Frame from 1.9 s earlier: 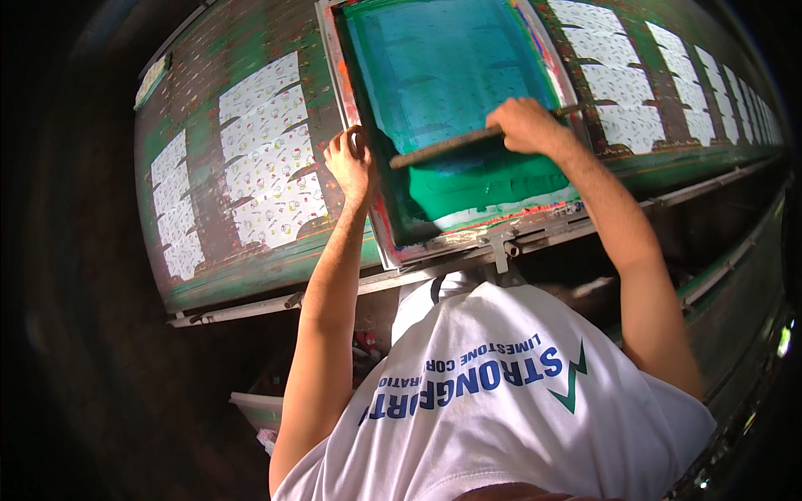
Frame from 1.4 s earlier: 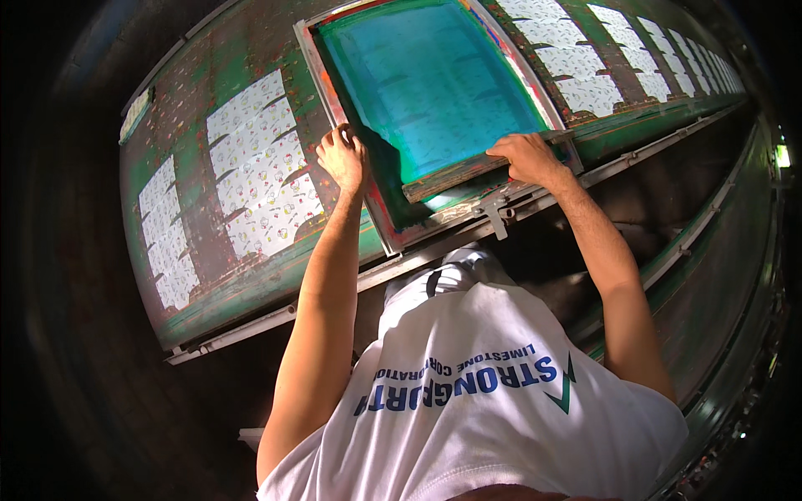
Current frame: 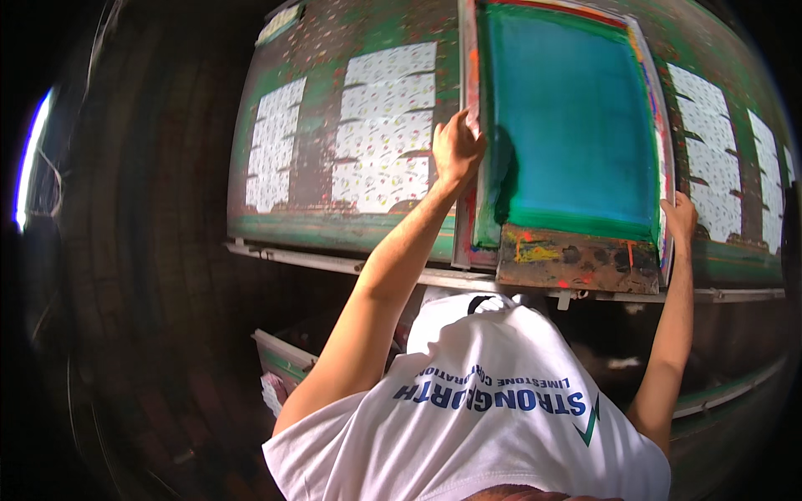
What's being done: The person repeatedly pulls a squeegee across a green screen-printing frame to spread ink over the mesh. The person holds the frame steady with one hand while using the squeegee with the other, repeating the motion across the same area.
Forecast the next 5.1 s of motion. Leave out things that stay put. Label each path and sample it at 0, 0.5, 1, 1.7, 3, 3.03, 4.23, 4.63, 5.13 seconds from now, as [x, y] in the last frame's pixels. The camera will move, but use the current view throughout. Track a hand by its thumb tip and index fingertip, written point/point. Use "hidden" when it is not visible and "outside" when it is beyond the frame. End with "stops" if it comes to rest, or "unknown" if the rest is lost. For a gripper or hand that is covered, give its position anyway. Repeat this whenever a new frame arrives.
green screen-printing frame: [566, 132] [451, 119] [378, 150] [396, 156] [392, 157] [391, 157] [394, 144] [394, 141] [393, 148]
paint-stained wooden squeegee: [579, 262] [579, 262] [579, 262] [579, 262] [443, 237] [442, 236] [424, 43] [427, 43] [435, 182]
left hand: [480, 136]/[465, 112] [355, 105]/[339, 84] [312, 143]/[297, 131] [321, 154]/[310, 143] [331, 155]/[325, 141] [331, 155]/[325, 141] [325, 173]/[325, 155] [327, 172]/[327, 156] [335, 163]/[334, 149]
right hand: [663, 199]/[670, 192] [587, 157]/[604, 148] [491, 162]/[513, 154] [486, 178]/[518, 165] [397, 240]/[386, 220] [396, 239]/[385, 219] [414, 40]/[417, 36] [420, 44]/[422, 41] [412, 180]/[404, 173]

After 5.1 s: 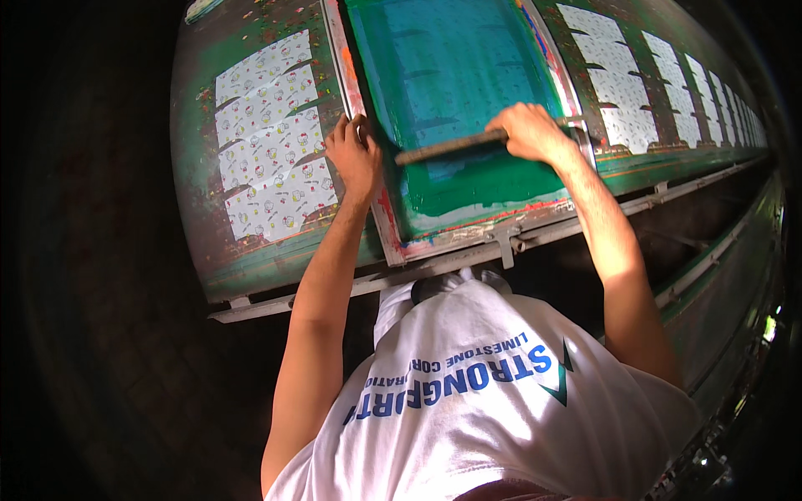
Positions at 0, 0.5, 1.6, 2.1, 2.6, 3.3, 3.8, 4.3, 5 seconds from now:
green screen-printing frame: [461, 103] [457, 109] [460, 100] [402, 88] [310, 157] [321, 153] [296, 148] [291, 137] [305, 137]
paint-stained wooden squeegee: [486, 138] [502, 178] [351, 233] [351, 233] [351, 233] [351, 233] [351, 233] [351, 233] [364, 220]
left hand: [364, 136]/[359, 116] [373, 122]/[363, 111] [373, 136]/[356, 118] [292, 104]/[268, 86] [243, 167]/[227, 159] [250, 170]/[235, 162] [234, 168]/[225, 163] [235, 167]/[228, 164] [238, 163]/[242, 161]
right hand: [514, 135]/[493, 128] [530, 186]/[510, 173] [565, 138]/[569, 129] [548, 116]/[562, 104] [416, 140]/[440, 125] [423, 152]/[446, 137] [402, 157]/[423, 132] [405, 174]/[409, 169] [343, 259]/[333, 234]

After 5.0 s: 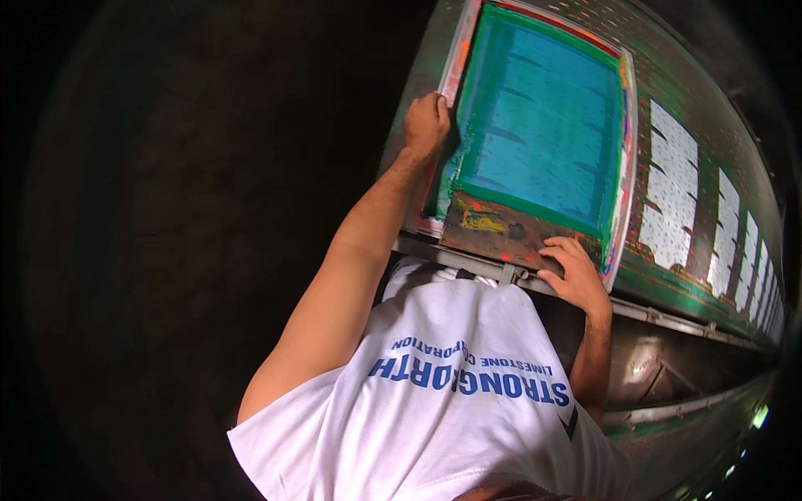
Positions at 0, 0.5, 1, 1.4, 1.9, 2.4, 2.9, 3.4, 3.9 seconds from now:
paint-stained wooden squeegee: [521, 237] [524, 237] [538, 223] [549, 223] [537, 196] [554, 61] [556, 59] [557, 52] [536, 163]
left hand: [443, 100]/[442, 101] [446, 101]/[443, 100] [447, 113]/[451, 99] [449, 118]/[455, 99] [447, 120]/[452, 105] [434, 135]/[448, 108] [437, 134]/[451, 111] [435, 136]/[450, 113] [439, 128]/[449, 111]
right hand: [544, 274]/[547, 247] [553, 264]/[540, 239] [554, 235]/[543, 215] [564, 238]/[551, 214] [549, 199]/[544, 176] [562, 61]/[557, 53] [568, 59]/[561, 49] [566, 44]/[567, 42] [557, 162]/[547, 155]

